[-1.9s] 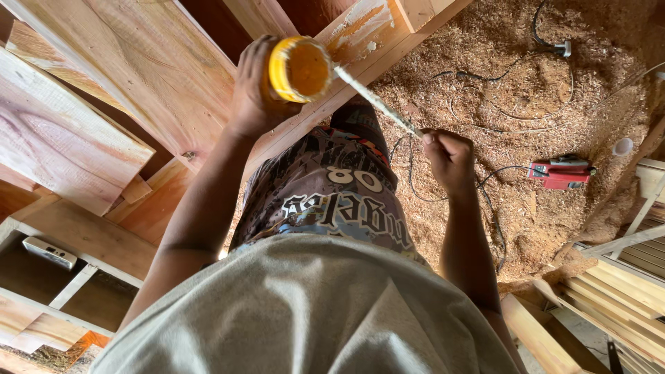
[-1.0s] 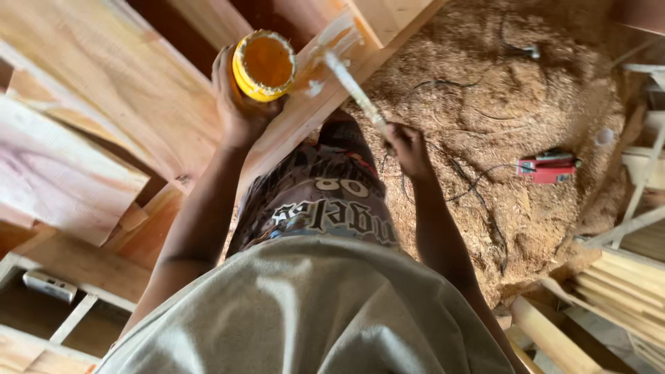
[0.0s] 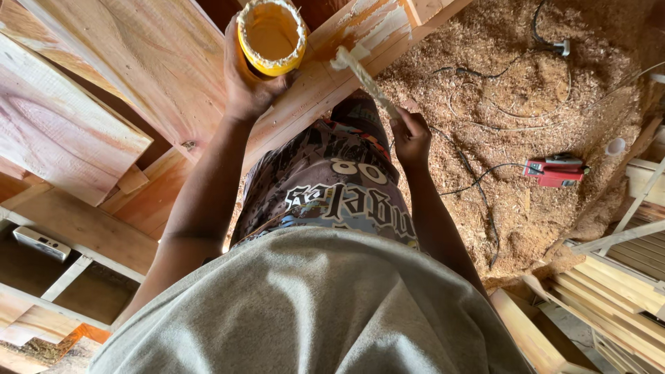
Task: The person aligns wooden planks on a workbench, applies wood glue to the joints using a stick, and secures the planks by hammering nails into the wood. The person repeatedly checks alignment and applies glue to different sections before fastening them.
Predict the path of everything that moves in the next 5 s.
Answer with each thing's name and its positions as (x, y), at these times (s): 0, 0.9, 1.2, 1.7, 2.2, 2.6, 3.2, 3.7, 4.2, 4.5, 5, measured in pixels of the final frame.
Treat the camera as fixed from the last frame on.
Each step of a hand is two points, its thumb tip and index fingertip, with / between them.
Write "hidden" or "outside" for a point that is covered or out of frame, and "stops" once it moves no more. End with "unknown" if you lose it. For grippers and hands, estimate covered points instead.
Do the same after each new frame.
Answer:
yellow glue jar: (270, 38) (271, 37) (272, 35) (272, 34) (337, 42) (296, 7) outside outside outside outside outside
wooden glue stick: (370, 84) (360, 62) (372, 63) (370, 71) (392, 76) (355, 43) outside outside outside outside outside
left hand: (297, 68)/(247, 15) (300, 74)/(253, 13) (300, 75)/(251, 9) (301, 71)/(256, 13) (343, 71)/(347, 19) (308, 45)/outside outside outside outside outside outside
right hand: (391, 120)/(392, 112) (382, 97)/(383, 88) (394, 98)/(395, 90) (393, 101)/(390, 94) (411, 101)/(416, 89) (402, 73)/(398, 88) outside outside outside outside (302, 3)/(282, 8)

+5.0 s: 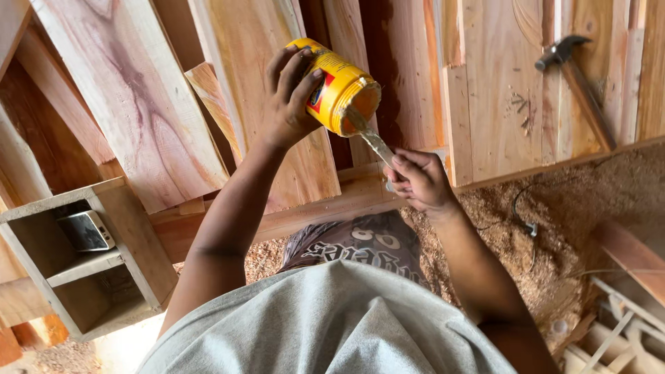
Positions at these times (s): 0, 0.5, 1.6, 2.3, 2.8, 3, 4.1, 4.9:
yellow glue jar: (335, 89) outside (252, 14) (254, 8) (255, 9) (256, 7) (249, 12) (339, 73)
wooden glue stick: (374, 141) (370, 17) outside outside outside outside outside (377, 106)
left hand: (339, 95)/(320, 69) (297, 27)/outside (287, 35)/outside (288, 30)/outside (288, 31)/outside (289, 30)/outside (285, 34)/(223, 2) (334, 82)/(330, 47)
right hand: (399, 160)/(383, 156) (412, 64)/(398, 61) outside outside outside outside outside (385, 111)/(387, 112)

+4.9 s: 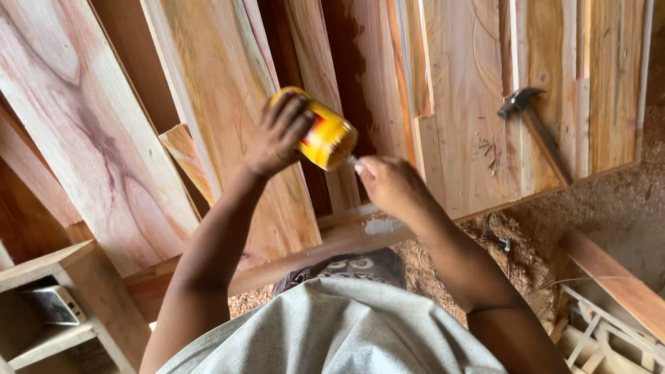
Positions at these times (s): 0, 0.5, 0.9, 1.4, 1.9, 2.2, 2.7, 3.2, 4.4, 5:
yellow glue jar: (315, 129) (265, 101) (238, 97) (242, 109) (241, 103) (239, 98) (237, 98) (235, 100) (231, 90) (231, 90)
wooden glue stick: (353, 161) (363, 145) (411, 46) (418, 12) (416, 43) (417, 66) (414, 97) (415, 121) (418, 171) (418, 186)
left hand: (310, 134)/(305, 108) (285, 120)/(234, 88) (269, 117)/(214, 88) (273, 128)/(213, 96) (274, 122)/(214, 96) (273, 118)/(213, 88) (275, 114)/(205, 81) (270, 110)/(199, 75) (264, 94)/(177, 56) (260, 93)/(178, 58)
right hand: (361, 167)/(362, 166) (403, 180)/(393, 185) (421, 70)/(414, 72) outside/(404, 9) (418, 41)/(418, 38) (418, 68)/(423, 62) (415, 109)/(420, 104) (413, 141)/(420, 135) (420, 198)/(416, 198) (416, 218)/(423, 214)

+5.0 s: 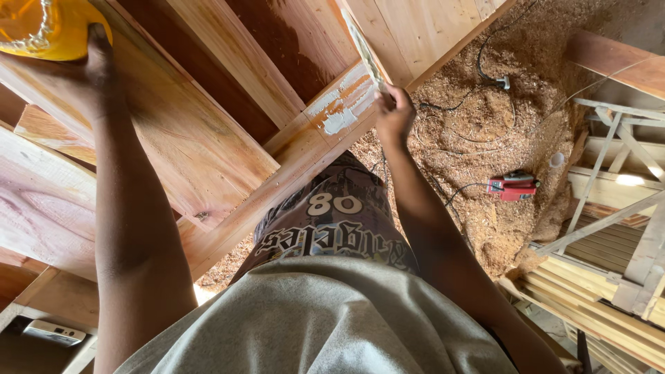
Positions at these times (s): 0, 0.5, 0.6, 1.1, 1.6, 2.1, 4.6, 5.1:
yellow glue jar: (50, 25) (58, 33) (53, 27) (47, 30) (277, 122) (247, 109) hidden hidden
wooden glue stick: (365, 52) (380, 75) (373, 58) (386, 79) (344, 140) (355, 117) (314, 99) (338, 133)
left hand: (91, 12)/outside (92, 12)/outside (89, 9)/outside (93, 13)/outside (282, 125)/(262, 97) (269, 133)/(207, 97) unknown
right hand: (378, 91)/(383, 83) (396, 114)/(394, 114) (390, 96)/(388, 94) (404, 115)/(404, 113) (377, 163)/(376, 159) (399, 152)/(392, 156) (348, 129)/(350, 116) (363, 162)/(364, 155)

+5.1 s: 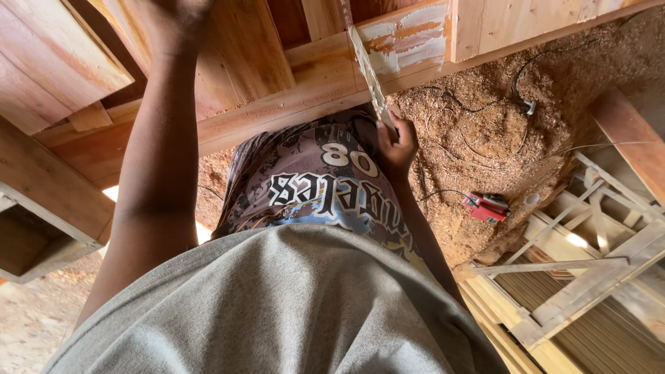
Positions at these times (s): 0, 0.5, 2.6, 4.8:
yellow glue jar: hidden (344, 41) outside outside
wooden glue stick: (371, 81) (390, 99) outside outside
right hand: (383, 124)/(387, 118) (405, 117)/(401, 112) (370, 4)/outside outside

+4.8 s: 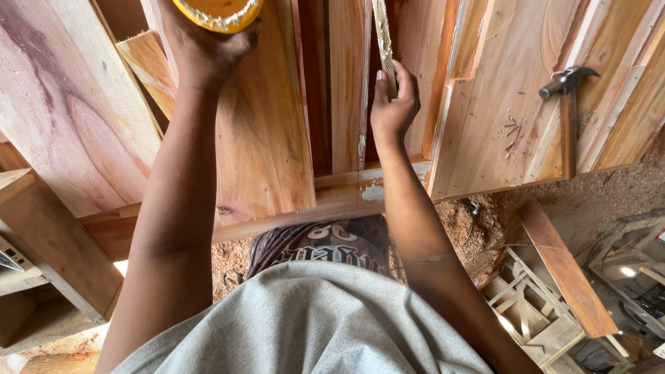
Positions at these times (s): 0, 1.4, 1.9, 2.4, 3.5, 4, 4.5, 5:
yellow glue jar: (217, 11) outside (277, 32) (435, 207) (537, 186) stops
wooden glue stick: (383, 44) outside (431, 144) (489, 248) (596, 208) stops
wide tan wooden plank: (255, 109) (255, 109) (255, 109) (255, 109) (166, 35) (214, 9) (325, 41) (349, 81)
left hand: (262, 30)/outside (255, 21)/outside (293, 64)/outside (398, 198)/(410, 148) (233, 174)/(202, 179) (239, 176)/(220, 172) (317, 202)/(317, 183) (351, 190)/(341, 163)
right hand: (382, 72)/(395, 60) outside (440, 172)/(438, 161) (522, 250)/(516, 248) (432, 181)/(423, 173) (305, 137)/(310, 133) (400, 166)/(396, 178) (412, 183)/(427, 162)

